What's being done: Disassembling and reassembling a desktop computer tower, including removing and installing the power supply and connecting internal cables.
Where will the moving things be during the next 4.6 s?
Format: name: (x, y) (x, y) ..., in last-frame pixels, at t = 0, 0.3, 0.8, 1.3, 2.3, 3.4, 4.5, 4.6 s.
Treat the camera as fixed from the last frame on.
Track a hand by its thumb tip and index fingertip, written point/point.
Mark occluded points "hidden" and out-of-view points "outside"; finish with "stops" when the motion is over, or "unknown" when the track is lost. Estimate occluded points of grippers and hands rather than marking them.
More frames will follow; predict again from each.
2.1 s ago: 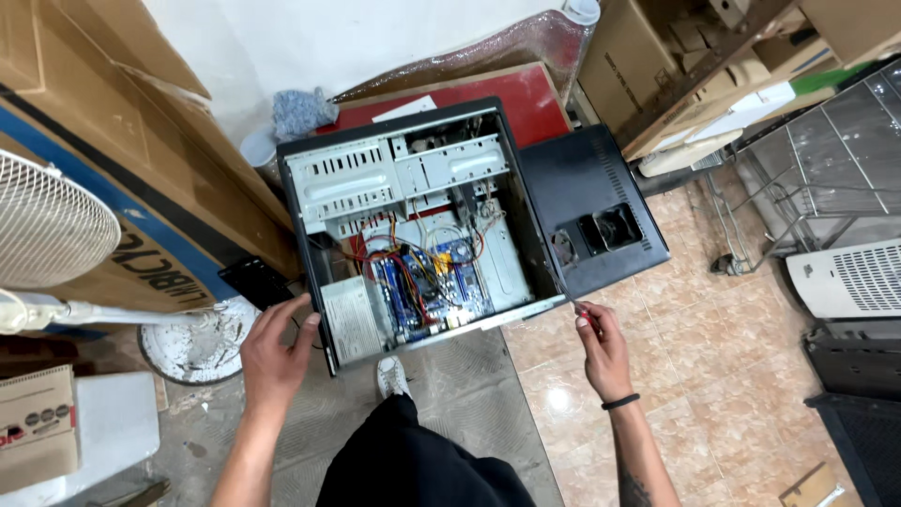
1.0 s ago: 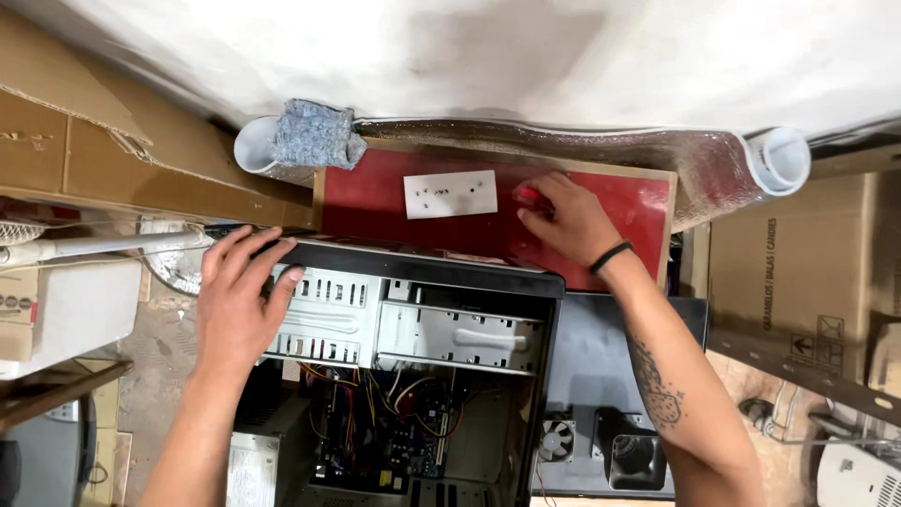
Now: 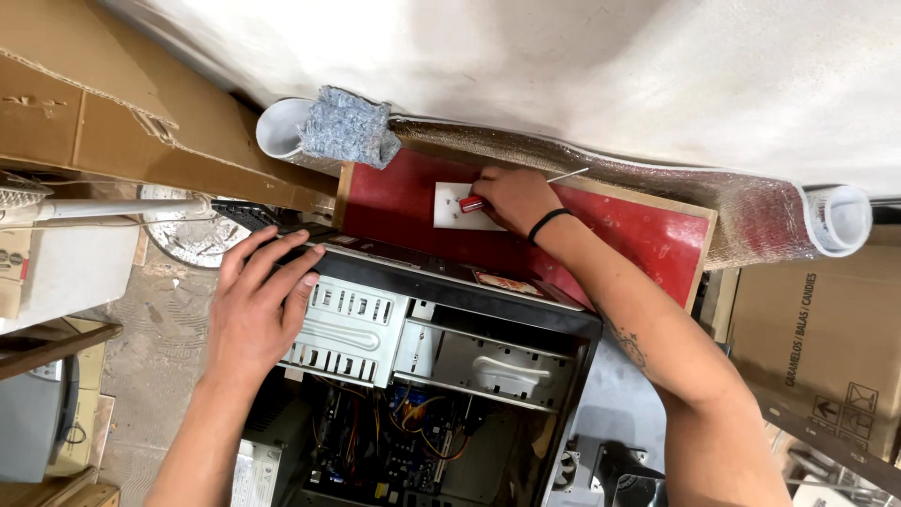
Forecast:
red-handled screwdriver: (481, 200) (526, 195) (662, 451) outside outside outside (316, 498) (317, 500)
small metal screw: hidden hidden hidden hidden hidden outside (295, 479) (296, 482)
left hand: (312, 271)/(321, 250) (308, 267)/(318, 245) (188, 332)/(194, 291) outside/(248, 491) outside/(257, 499) outside/(252, 506) (274, 506)/(280, 423) outside/(283, 411)
right hand: (486, 210)/(479, 195) (508, 202)/(511, 186) (625, 426)/(632, 422) outside outside outside (296, 481)/(304, 475) (298, 485)/(305, 479)

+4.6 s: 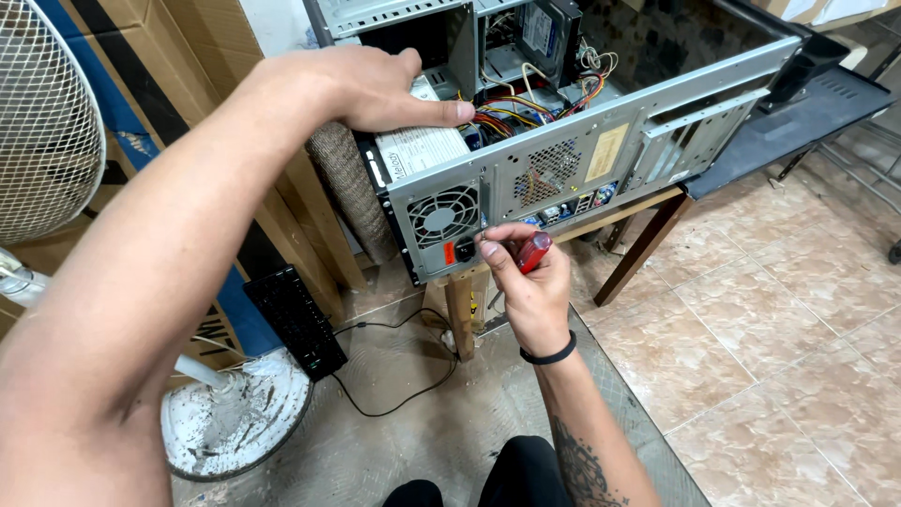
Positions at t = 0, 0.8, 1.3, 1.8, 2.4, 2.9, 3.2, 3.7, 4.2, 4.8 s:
red-handled screwdriver: (525, 261) (538, 213) (545, 200) (540, 200) (543, 201) (549, 207) (551, 210) (661, 287) (645, 266) (631, 316)
small metal screw: (480, 235) (483, 188) (489, 179) stops
left hand: (476, 114)/(404, 76) (450, 80)/(429, 85) (451, 77)/(430, 87) (450, 75)/(431, 87) (451, 73)/(434, 87) (450, 74)/(433, 88) (450, 71)/(434, 83) (452, 74)/(418, 100) (454, 66)/(425, 107) (447, 77)/(413, 109)
right hand: (486, 244)/(489, 235) (490, 191)/(493, 181) (494, 181)/(495, 171) (490, 182)/(498, 173) (492, 175)/(516, 175) (504, 185)/(517, 178) (507, 189)/(515, 179) (733, 233)/(672, 244) (691, 254)/(693, 253) (617, 337)/(652, 331)

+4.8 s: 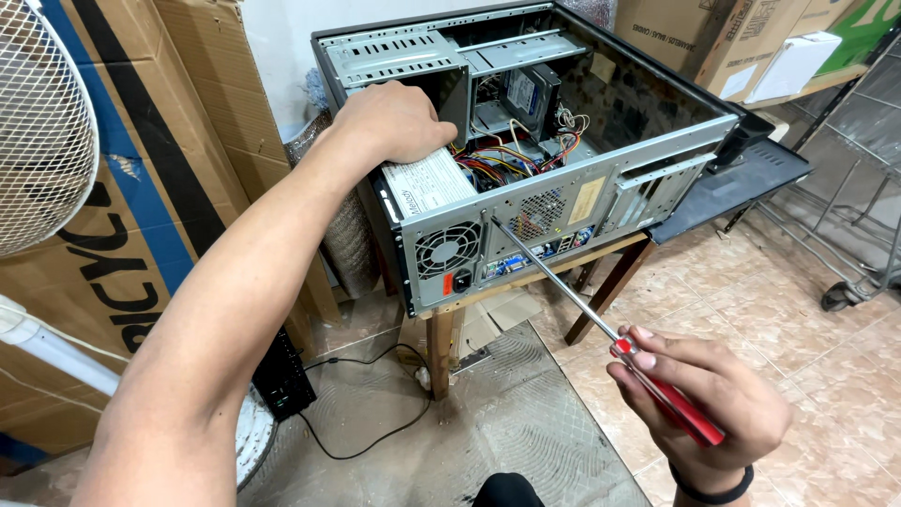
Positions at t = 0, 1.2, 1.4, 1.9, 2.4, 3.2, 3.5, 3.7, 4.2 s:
red-handled screwdriver: (619, 345) (616, 346) (593, 351) (592, 359) (589, 350) (602, 318) (583, 335) (581, 329) (572, 336)
left hand: (453, 127)/(418, 152) (452, 127)/(420, 150) (452, 127)/(419, 152) (453, 127)/(421, 150) (452, 128)/(423, 148) (452, 122)/(429, 143) (479, 138)/(510, 112) (547, 292)/(559, 300) (546, 294)/(558, 290)
right hand: (607, 365)/(639, 359) (613, 333)/(641, 348) (554, 365)/(577, 356) (575, 343)/(612, 370) (591, 361)/(595, 340) (585, 312)/(629, 330) (553, 333)/(611, 342) (542, 344)/(614, 344) (587, 406)/(612, 394)

